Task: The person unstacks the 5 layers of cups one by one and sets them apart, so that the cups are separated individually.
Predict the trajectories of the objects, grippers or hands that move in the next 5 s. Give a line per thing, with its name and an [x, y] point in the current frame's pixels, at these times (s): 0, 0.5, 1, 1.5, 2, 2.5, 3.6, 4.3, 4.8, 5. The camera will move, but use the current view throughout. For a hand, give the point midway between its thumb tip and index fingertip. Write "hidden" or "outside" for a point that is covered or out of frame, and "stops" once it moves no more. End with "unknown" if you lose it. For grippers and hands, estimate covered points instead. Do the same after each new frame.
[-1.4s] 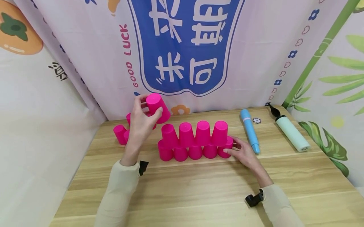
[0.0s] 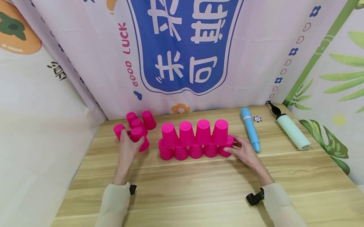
pink plastic cup: [170, 135] [170, 135] [170, 135] [170, 135] [170, 135] [170, 135] [158, 131] [121, 129] [106, 134] [105, 137]
left hand: [132, 134] [130, 137] [128, 138] [126, 139] [124, 137] [157, 127] [150, 127] [114, 125] [97, 131] [96, 133]

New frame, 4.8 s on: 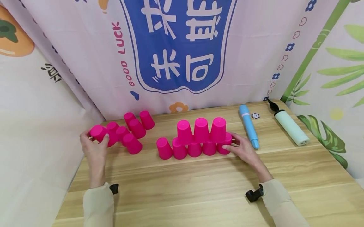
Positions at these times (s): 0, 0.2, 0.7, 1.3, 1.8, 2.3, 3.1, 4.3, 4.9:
pink plastic cup: [102, 136] [102, 138] [105, 143] [104, 146] [101, 143] stops
pink plastic cup: [185, 132] [185, 132] [185, 132] [185, 132] [185, 132] [185, 132] [185, 132] [159, 125] [130, 127]
left hand: [94, 132] [93, 135] [96, 140] [96, 142] [90, 138] [146, 121] [177, 127] [152, 121] [123, 124]

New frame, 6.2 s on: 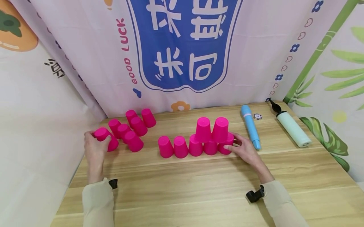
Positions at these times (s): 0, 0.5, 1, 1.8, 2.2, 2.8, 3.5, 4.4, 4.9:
pink plastic cup: [105, 137] [113, 142] [117, 144] stops
pink plastic cup: [203, 129] [203, 129] [203, 129] [203, 129] [203, 129] [203, 129] [199, 127] [177, 125] [162, 126]
left hand: [96, 134] [103, 137] [108, 140] [116, 128] [177, 123] [197, 122] [196, 123] [172, 121] [155, 122]

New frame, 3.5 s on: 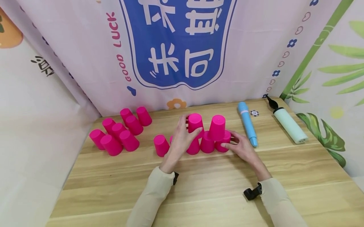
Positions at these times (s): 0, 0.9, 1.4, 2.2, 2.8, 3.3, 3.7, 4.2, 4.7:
pink plastic cup: [196, 125] [173, 124] [157, 125] [141, 133] [142, 128] [145, 128] [144, 129] stops
left hand: [192, 122] [167, 120] [150, 121] [135, 128] [136, 124] [138, 123] [138, 124] [138, 127] [136, 126]

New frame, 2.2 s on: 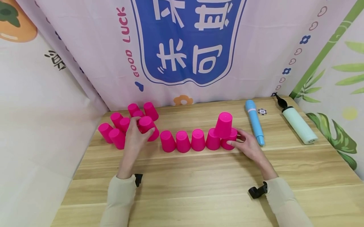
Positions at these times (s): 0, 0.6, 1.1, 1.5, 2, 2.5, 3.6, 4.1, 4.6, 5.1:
pink plastic cup: [224, 125] [224, 125] [224, 125] [224, 125] [224, 125] [224, 125] [224, 124] [223, 124] [213, 122] [194, 119]
left hand: [142, 123] [143, 119] [145, 118] [145, 119] [145, 122] [143, 122] [220, 118] [219, 121] [209, 118] [189, 115]

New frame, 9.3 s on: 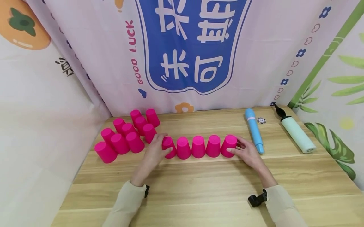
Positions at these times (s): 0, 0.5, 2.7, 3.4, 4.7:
pink plastic cup: [169, 148] [167, 148] [125, 155] [120, 154] [120, 154]
pink plastic cup: [183, 148] [183, 148] [183, 148] [183, 149] [149, 146]
left hand: [164, 141] [162, 142] [122, 141] [179, 144] [143, 139]

